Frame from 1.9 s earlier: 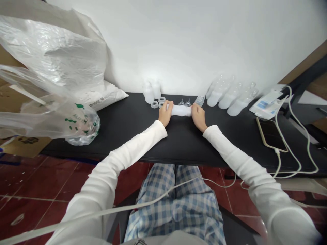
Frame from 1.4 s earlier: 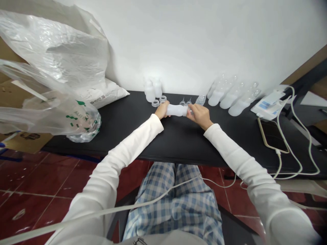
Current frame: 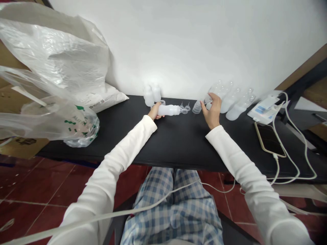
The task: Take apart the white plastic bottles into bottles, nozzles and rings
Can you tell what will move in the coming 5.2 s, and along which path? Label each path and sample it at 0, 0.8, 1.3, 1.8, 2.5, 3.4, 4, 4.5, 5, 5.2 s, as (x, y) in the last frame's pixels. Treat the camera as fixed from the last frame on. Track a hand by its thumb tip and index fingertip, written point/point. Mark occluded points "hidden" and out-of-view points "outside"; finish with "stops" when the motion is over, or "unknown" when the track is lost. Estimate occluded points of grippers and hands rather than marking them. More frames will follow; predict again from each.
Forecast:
white plastic bottle body: (166, 110) (167, 111) (171, 113) (169, 112) (168, 110) (165, 113) (163, 115) (151, 102) (142, 99) (139, 98)
clear bottle cap: (208, 101) (196, 108) (200, 104) stops
white plastic screw ring: (177, 110) (179, 112) (181, 115) (181, 115) (180, 112) (174, 118) (175, 119) (183, 113) stops
clear nozzle: (183, 110) (184, 113) hidden hidden (184, 113) (180, 120) (180, 121) (188, 113) (183, 111) (183, 112)
right hand: (201, 102)/(207, 92) (194, 108)/(192, 102) (179, 119)/(179, 110) (184, 116)/(177, 113) (180, 117)/(179, 109) (178, 121)/(171, 121) (174, 123)/(174, 114) (184, 115)/(179, 113) (178, 117)/(181, 106) (178, 117)/(182, 110)

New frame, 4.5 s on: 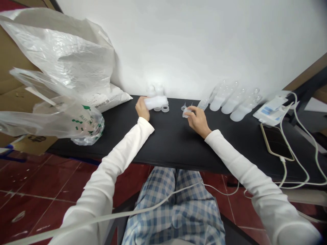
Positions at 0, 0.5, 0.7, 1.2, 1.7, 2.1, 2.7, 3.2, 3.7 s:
white plastic bottle body: (154, 102) (145, 99) (142, 98) (145, 98) stops
white plastic screw ring: (186, 113) (183, 112) (184, 113) (183, 114) (183, 117) (184, 118) (183, 117) (182, 121) (183, 121)
clear nozzle: (191, 114) (186, 112) (186, 112) (186, 113) (186, 117) (186, 118) stops
right hand: (187, 115)/(182, 113) (181, 117)/(184, 106) (180, 117)/(185, 110) (181, 117)/(184, 112) (181, 114)/(186, 117) (186, 108)/(191, 118) (187, 106)/(189, 119) (181, 114)/(189, 122) (183, 115)/(188, 121)

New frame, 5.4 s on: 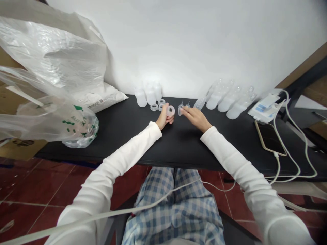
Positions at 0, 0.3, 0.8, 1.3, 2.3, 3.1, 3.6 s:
white plastic screw ring: (171, 111) (168, 108) (170, 115) (164, 112) (160, 113) stops
clear nozzle: (181, 110) (189, 106) (189, 113) (189, 114) (189, 114) (189, 114) hidden
white plastic bottle body: (235, 111) (235, 111) (235, 111) (235, 111) (232, 112) (234, 110) (180, 112)
clear capped nozzle and ring assembly: (249, 99) (249, 99) (249, 99) (249, 99) (247, 100) (250, 100) (198, 108)
left hand: (170, 99)/(168, 116) (169, 106)/(167, 110) (172, 118)/(171, 112) (167, 115)/(163, 110) (162, 115)/(162, 106) (170, 114)/(172, 103) (179, 121)/(176, 106)
right hand: (185, 114)/(179, 112) (191, 109)/(188, 105) (192, 114)/(187, 112) (214, 101)/(211, 95) (239, 97)/(243, 93) (239, 97)/(241, 94) (196, 106)/(197, 101)

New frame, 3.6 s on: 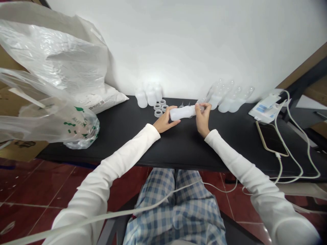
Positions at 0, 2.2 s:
white plastic bottle body: (180, 113) (167, 110)
clear capped nozzle and ring assembly: (198, 109) (185, 112)
left hand: (180, 121)/(177, 107) (159, 100)/(163, 106)
right hand: (197, 106)/(197, 102) (182, 116)/(183, 110)

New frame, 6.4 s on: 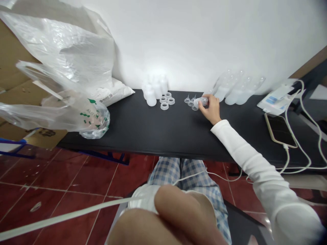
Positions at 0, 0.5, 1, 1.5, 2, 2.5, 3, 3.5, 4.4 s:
clear capped nozzle and ring assembly: (200, 103) (199, 103) (193, 107) (195, 105) (191, 105) (189, 105) (193, 105) (188, 105) (192, 104)
right hand: (198, 102)/(201, 98) (197, 102)/(200, 98) (193, 103)/(194, 104) (198, 100)/(198, 103) (187, 108)/(192, 107) (189, 110)/(188, 107) (197, 99)/(200, 109) (186, 109)/(187, 106) (189, 106)/(192, 103)

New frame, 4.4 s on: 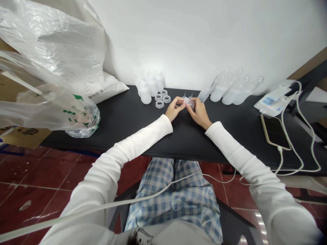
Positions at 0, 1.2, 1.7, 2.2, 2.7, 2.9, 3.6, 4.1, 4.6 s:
clear capped nozzle and ring assembly: (189, 103) (186, 105) (186, 103) (188, 103) (183, 106) (187, 102) (186, 104) (181, 108) (192, 106)
left hand: (186, 103)/(184, 102) (182, 101)/(178, 105) (182, 97)/(179, 105) (185, 103)/(181, 107) (180, 100)/(176, 106) (184, 99)/(180, 105) (182, 102)/(177, 106) (180, 96)/(174, 105) (193, 111)/(191, 111)
right hand: (185, 105)/(188, 101) (183, 109)/(183, 103) (185, 106)/(187, 102) (188, 102)/(190, 104) (183, 110)/(181, 106) (186, 105)/(188, 101) (183, 108)/(185, 102) (180, 112)/(181, 107) (198, 95)/(196, 108)

